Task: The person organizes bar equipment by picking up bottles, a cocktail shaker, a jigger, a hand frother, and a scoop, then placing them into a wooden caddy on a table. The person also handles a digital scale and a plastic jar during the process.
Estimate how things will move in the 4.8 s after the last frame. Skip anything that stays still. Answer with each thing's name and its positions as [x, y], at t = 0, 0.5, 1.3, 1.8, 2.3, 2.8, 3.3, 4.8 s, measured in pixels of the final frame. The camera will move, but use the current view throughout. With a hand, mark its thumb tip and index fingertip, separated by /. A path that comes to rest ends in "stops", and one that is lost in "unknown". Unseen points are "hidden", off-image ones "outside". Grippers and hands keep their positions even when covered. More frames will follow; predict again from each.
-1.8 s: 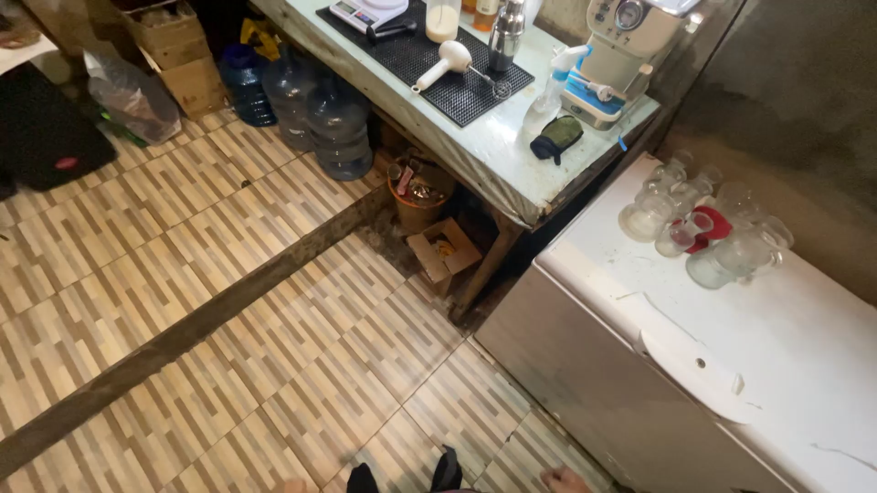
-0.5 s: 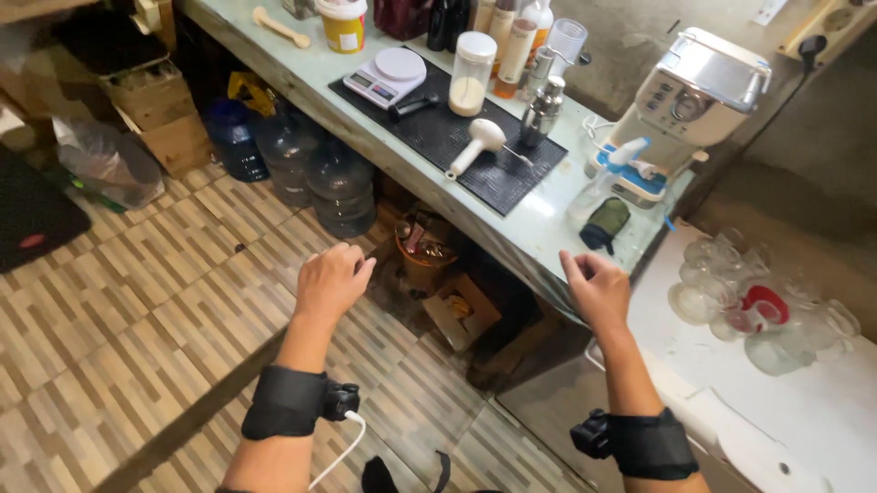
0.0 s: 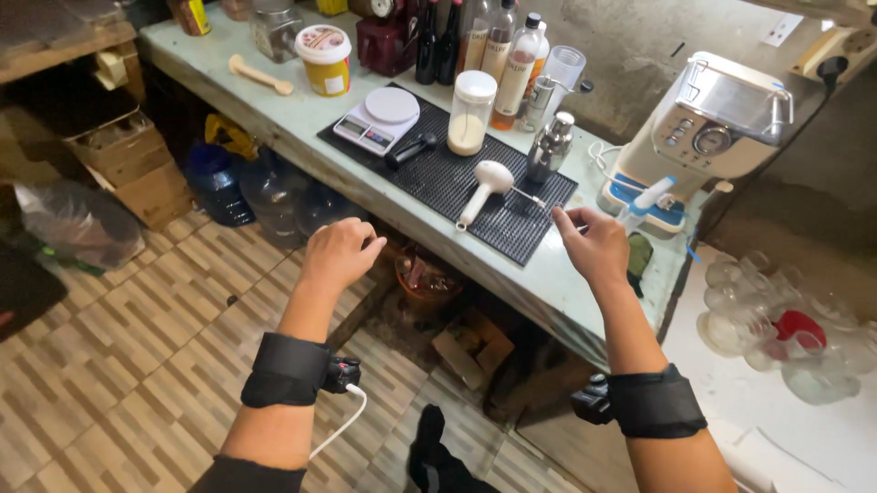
clear syrup bottle with black cap and cream label: [515, 77] [515, 77] [515, 77] [515, 77] [506, 87] [509, 96] [506, 80] [365, 41]
left hand: [383, 239]/[369, 240] [423, 134]/[413, 136] [445, 76]/[437, 78] [476, 88]/[476, 77] [488, 94]/[499, 67] [497, 92]/[504, 74] [499, 78]/[500, 64] [353, 34]/[346, 11]
right hand: [556, 212]/[565, 218] [529, 138]/[537, 143] [519, 104]/[530, 114] [515, 94]/[537, 91] [498, 82]/[524, 69] [500, 88]/[522, 83] [494, 71]/[512, 61] [359, 26]/[370, 16]

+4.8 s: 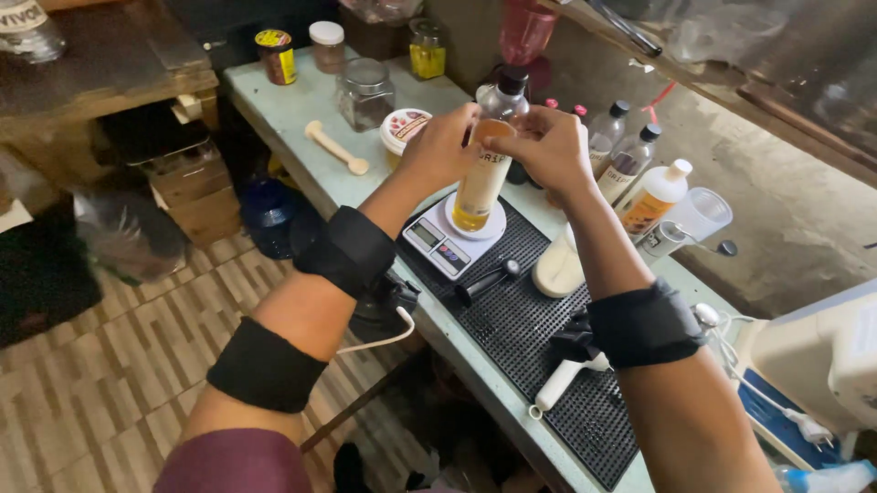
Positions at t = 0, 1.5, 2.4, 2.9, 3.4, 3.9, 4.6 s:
clear syrup bottle with black cap and cream label: [491, 153] outside outside outside outside outside outside
left hand: [478, 144]/[475, 114] outside outside outside outside outside outside
right hand: [491, 143]/[505, 125] outside outside outside outside outside outside

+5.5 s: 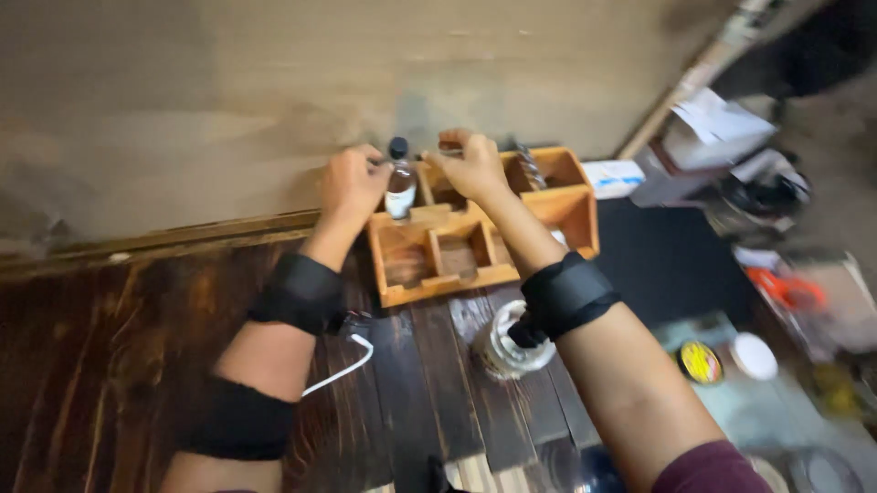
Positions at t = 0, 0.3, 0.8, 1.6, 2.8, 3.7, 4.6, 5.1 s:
left hand: [390, 169]/[380, 156] [470, 201]/[454, 199] [738, 447]/[704, 430] outside outside outside outside outside
right hand: [426, 158]/[442, 141] [540, 199]/[549, 202] outside outside outside outside outside outside

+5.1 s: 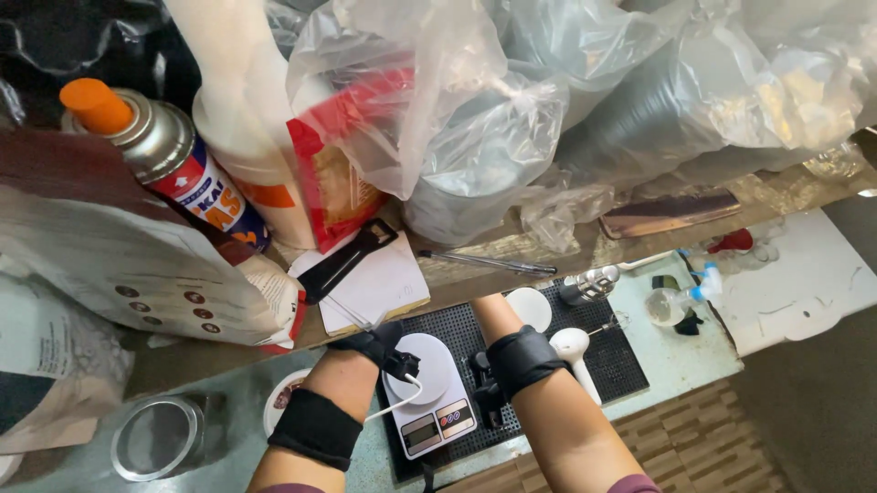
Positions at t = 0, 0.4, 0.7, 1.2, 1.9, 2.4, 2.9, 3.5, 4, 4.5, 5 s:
clear syrup bottle with black cap and cream label: hidden hidden hidden hidden [435, 300] [430, 337] outside outside hidden hidden hidden
left hand: [401, 269]/[389, 248] [425, 248]/[414, 231] [421, 255]/[413, 242] [438, 267]/[434, 234] [441, 267]/[439, 252] [431, 313]/[422, 284] outside unknown
right hand: [482, 260]/[489, 234] [437, 236]/[442, 211] [437, 243]/[440, 219] [450, 256]/[447, 242] [451, 263]/[450, 247] [442, 317]/[438, 290] outside unknown

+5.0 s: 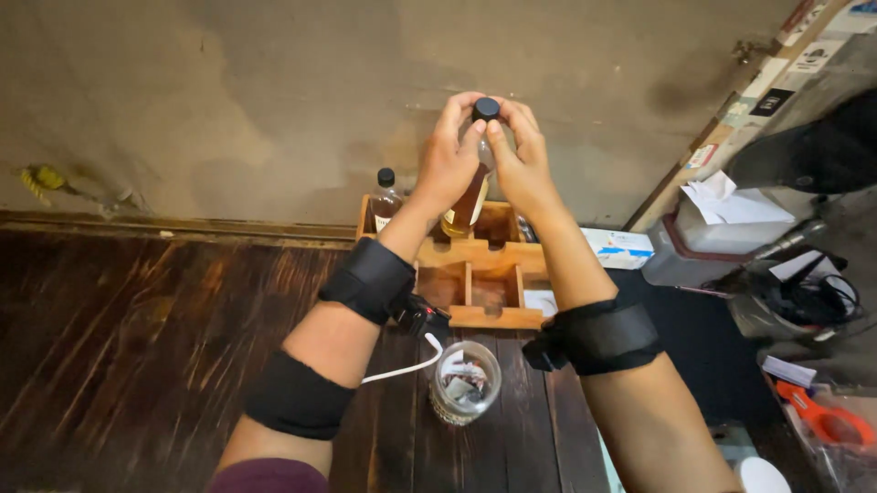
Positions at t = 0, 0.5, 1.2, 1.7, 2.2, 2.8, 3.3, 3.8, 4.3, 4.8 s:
clear syrup bottle with black cap and cream label: [471, 175] [448, 167] [438, 195] [438, 200] [443, 199] [430, 204] [430, 204] hidden hidden hidden
left hand: [481, 122]/[480, 96] [454, 118]/[453, 96] [435, 160]/[434, 144] [434, 169]/[433, 151] [441, 186]/[436, 169] [506, 247]/[494, 253] [666, 415]/[635, 412] outside outside outside
right hand: [490, 124]/[485, 102] [459, 117]/[457, 100] [441, 161]/[439, 146] [440, 172]/[438, 157] [464, 191]/[464, 177] [543, 267]/[540, 272] [714, 472]/[708, 469] outside outside outside

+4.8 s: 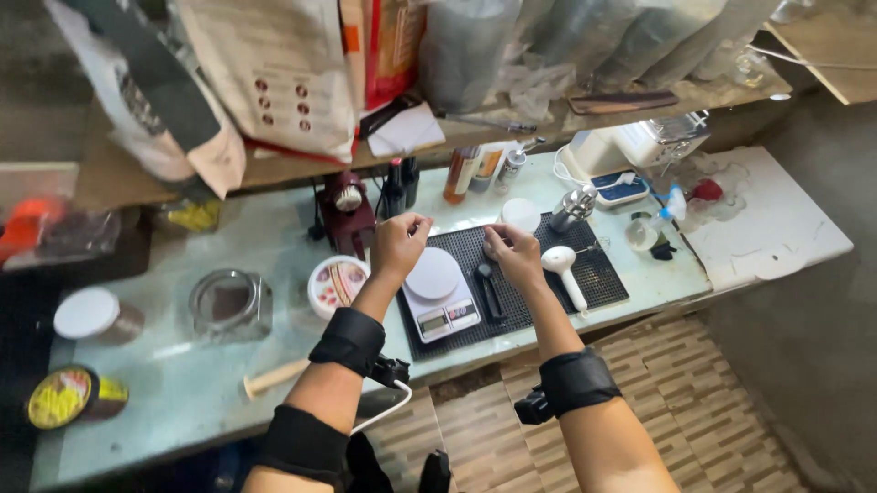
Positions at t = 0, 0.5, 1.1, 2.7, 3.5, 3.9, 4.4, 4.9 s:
clear syrup bottle with black cap and cream label: [460, 174] hidden hidden hidden hidden [446, 205] [456, 211] [459, 236]
left hand: [431, 217]/[425, 219] [436, 180]/[432, 188] [433, 140]/[425, 111] [432, 155]/[419, 129] [448, 175]/[441, 155] [450, 187]/[448, 176] [456, 207]/[455, 177] [461, 218]/[451, 183]
right hand: [488, 228]/[487, 224] [495, 174]/[494, 176] [485, 152]/[490, 142] [498, 178]/[498, 164] [461, 168]/[458, 157] [455, 186]/[456, 175] [462, 212]/[468, 193] [468, 225]/[478, 195]

